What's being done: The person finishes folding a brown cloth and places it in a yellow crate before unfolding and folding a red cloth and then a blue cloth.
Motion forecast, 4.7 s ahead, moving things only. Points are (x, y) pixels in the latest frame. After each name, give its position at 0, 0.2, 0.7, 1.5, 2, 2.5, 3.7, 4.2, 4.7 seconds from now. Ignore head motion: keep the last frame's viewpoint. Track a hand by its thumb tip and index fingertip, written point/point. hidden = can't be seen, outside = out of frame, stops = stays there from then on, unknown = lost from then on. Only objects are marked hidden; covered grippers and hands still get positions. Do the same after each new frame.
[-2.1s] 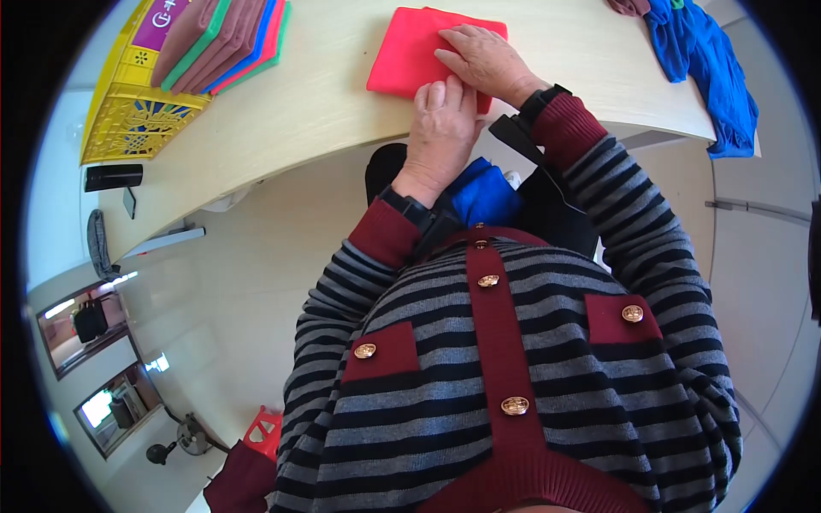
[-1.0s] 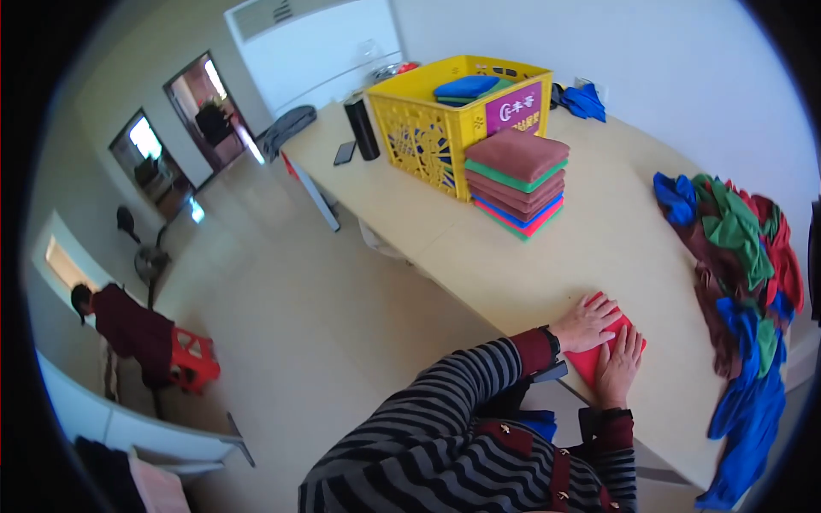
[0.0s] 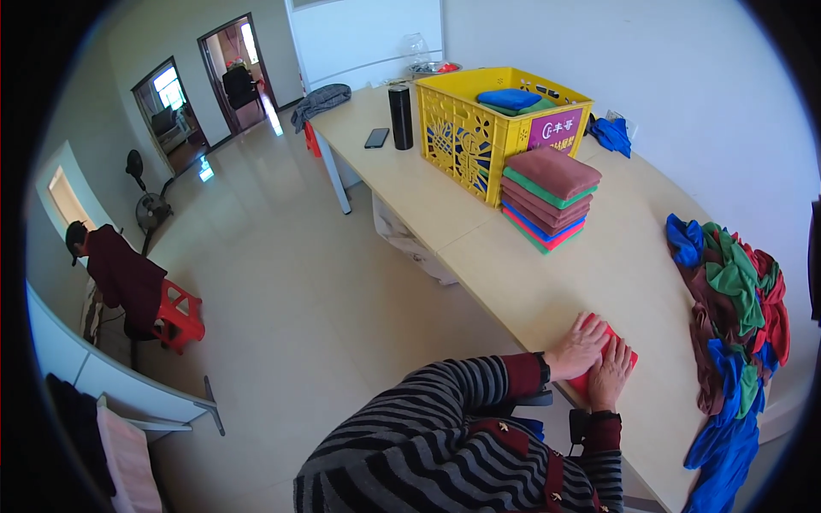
left hand: (598, 357)/(608, 332) (614, 364)/(619, 339) (609, 359)/(609, 333) (598, 356)/(604, 330) (584, 351)/(588, 326) (600, 356)/(608, 332) (577, 342)/(593, 328) (574, 358)/(587, 333) unknown
right hand: (599, 355)/(616, 339) (596, 359)/(614, 340) (597, 357)/(616, 341) (611, 369)/(629, 355) (613, 382)/(630, 367) (607, 354)/(620, 337) (599, 387)/(625, 381) (579, 347)/(594, 333) (605, 359)/(622, 346)

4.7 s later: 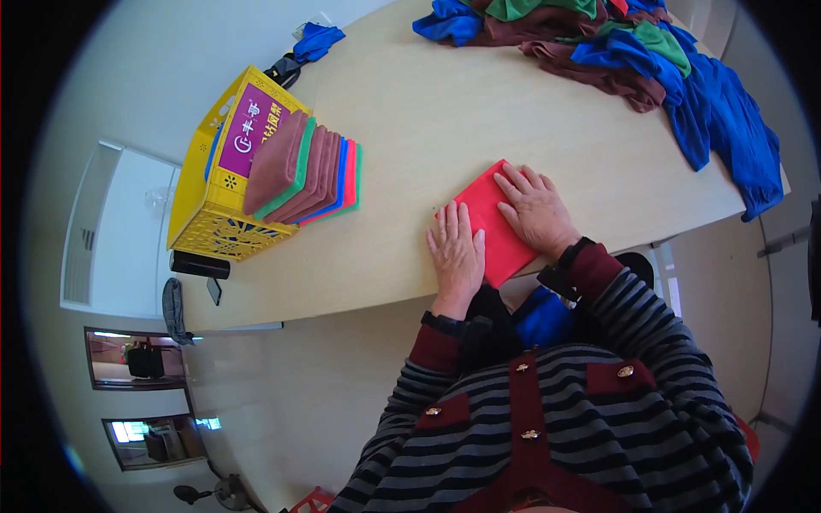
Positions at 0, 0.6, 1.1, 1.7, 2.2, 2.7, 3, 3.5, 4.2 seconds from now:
right hand: (503, 204)/(502, 174) (503, 191)/(501, 163) (520, 181)/(521, 153) (466, 212)/(467, 181) (492, 190)/(494, 163) (467, 235)/(467, 201) (494, 218)/(494, 188) (529, 187)/(530, 159) (485, 203)/(488, 172)

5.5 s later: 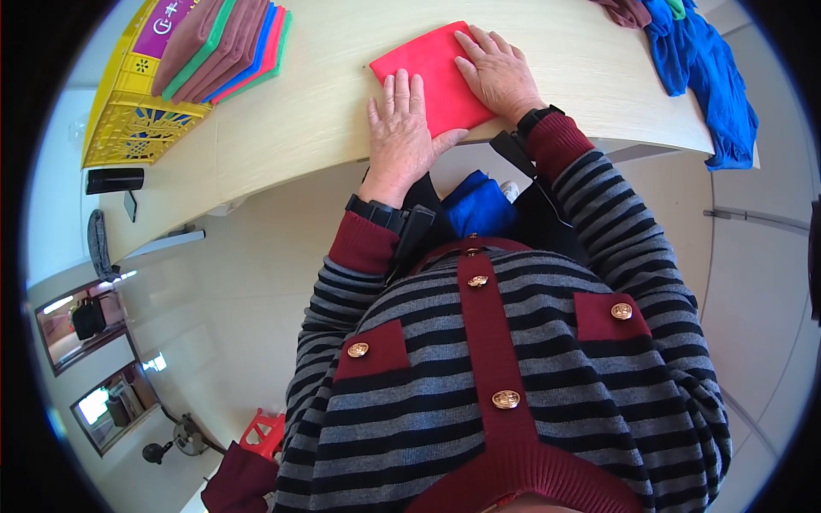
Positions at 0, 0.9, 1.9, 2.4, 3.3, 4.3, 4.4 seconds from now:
red cloth: (435, 80) (452, 75) (434, 88) (416, 123) (177, 12) (199, 20) (199, 20)
left hand: (465, 133)/(415, 75) (450, 112)/(416, 66) (428, 141)/(399, 110) (399, 129)/(419, 120) (157, 18)/(165, 11) (188, 62)/(207, 58) (209, 64)/(228, 59)

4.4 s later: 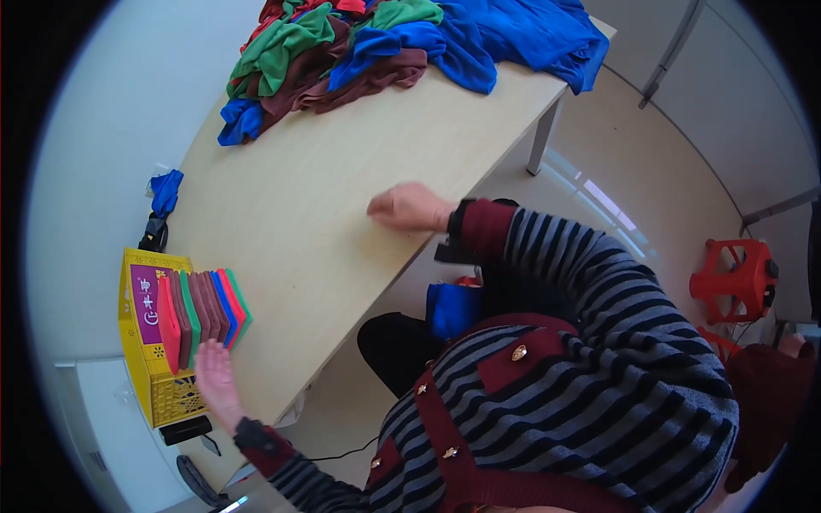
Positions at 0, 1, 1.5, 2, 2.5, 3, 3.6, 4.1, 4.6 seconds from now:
blue cloth: (391, 42) (366, 26) (481, 7) (639, 31) (606, 12) (302, 192) (295, 240) (314, 282) (313, 296)
left hand: (197, 350)/(208, 338) (338, 297)/(340, 298) (339, 295)/(340, 296) (344, 294)/(345, 297) (353, 290)/(354, 291) (317, 330)/(311, 326) (306, 367)/(298, 360) (266, 426)/(262, 416) (251, 445)/(251, 436)
right hand: (382, 211)/(378, 206) outside unknown

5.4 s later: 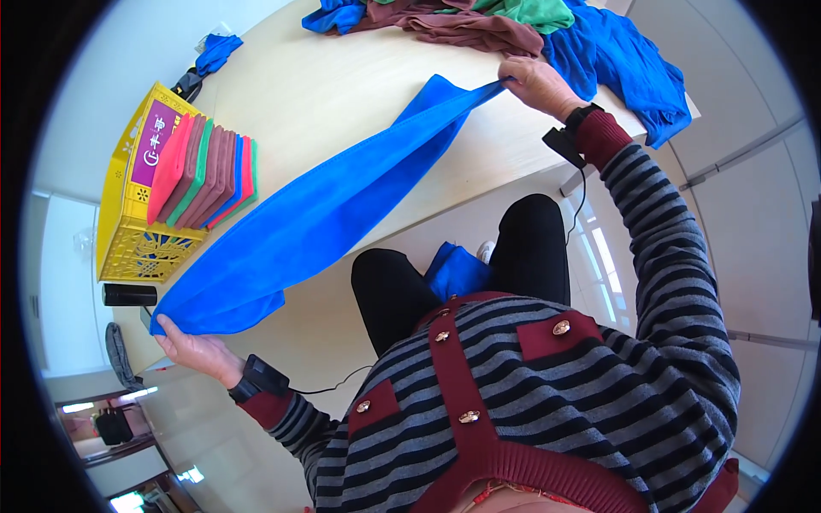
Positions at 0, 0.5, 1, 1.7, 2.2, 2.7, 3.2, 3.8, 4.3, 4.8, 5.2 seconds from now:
blue cloth: (327, 209) (367, 90) (336, 66) (331, 104) (340, 123) (343, 125) (345, 126) (349, 127) (360, 146) (360, 159) (338, 148)
left hand: (158, 317)/(161, 304) (154, 128)/(160, 125) (201, 201)/(204, 190) (182, 184)/(190, 172) (204, 273)/(205, 267) (213, 273)/(216, 272) (211, 255)/(215, 254) (210, 261)/(210, 254) (229, 192)/(222, 195) (245, 170)/(240, 178) (191, 176)/(195, 184)
right hand: (504, 79)/(503, 75) outside (570, 12)/(561, 10) outside (556, 57)/(547, 55) (564, 67)/(556, 64) (547, 57)/(539, 55) (543, 59)/(535, 56) (495, 48)/(495, 43) (436, 65)/(433, 58) (475, 48)/(474, 44)

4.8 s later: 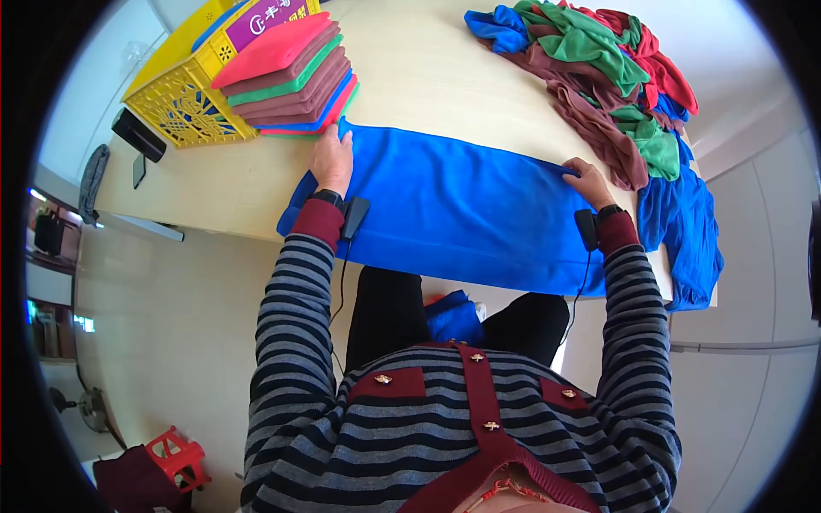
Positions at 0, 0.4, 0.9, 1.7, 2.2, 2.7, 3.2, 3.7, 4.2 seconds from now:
blue cloth: (455, 208) (456, 197) (451, 208) (485, 238) (484, 231) (476, 238) (485, 252) (487, 241) (482, 227)
left hand: (348, 131)/(337, 134) (301, 102)/(297, 111) (259, 104)/(259, 112) (180, 119)/(191, 110) (326, 104)/(321, 115) (479, 194)/(473, 193) (485, 229)/(483, 226) (496, 233)/(492, 229) (467, 144)/(462, 137)
right hand: (564, 176)/(565, 167) (603, 192)/(604, 186) (646, 204)/(643, 198) (737, 233)/(730, 218) (637, 191)/(632, 192) (498, 203)/(494, 201) (494, 226)/(487, 225) (503, 225)/(494, 226) (503, 251)/(499, 250)

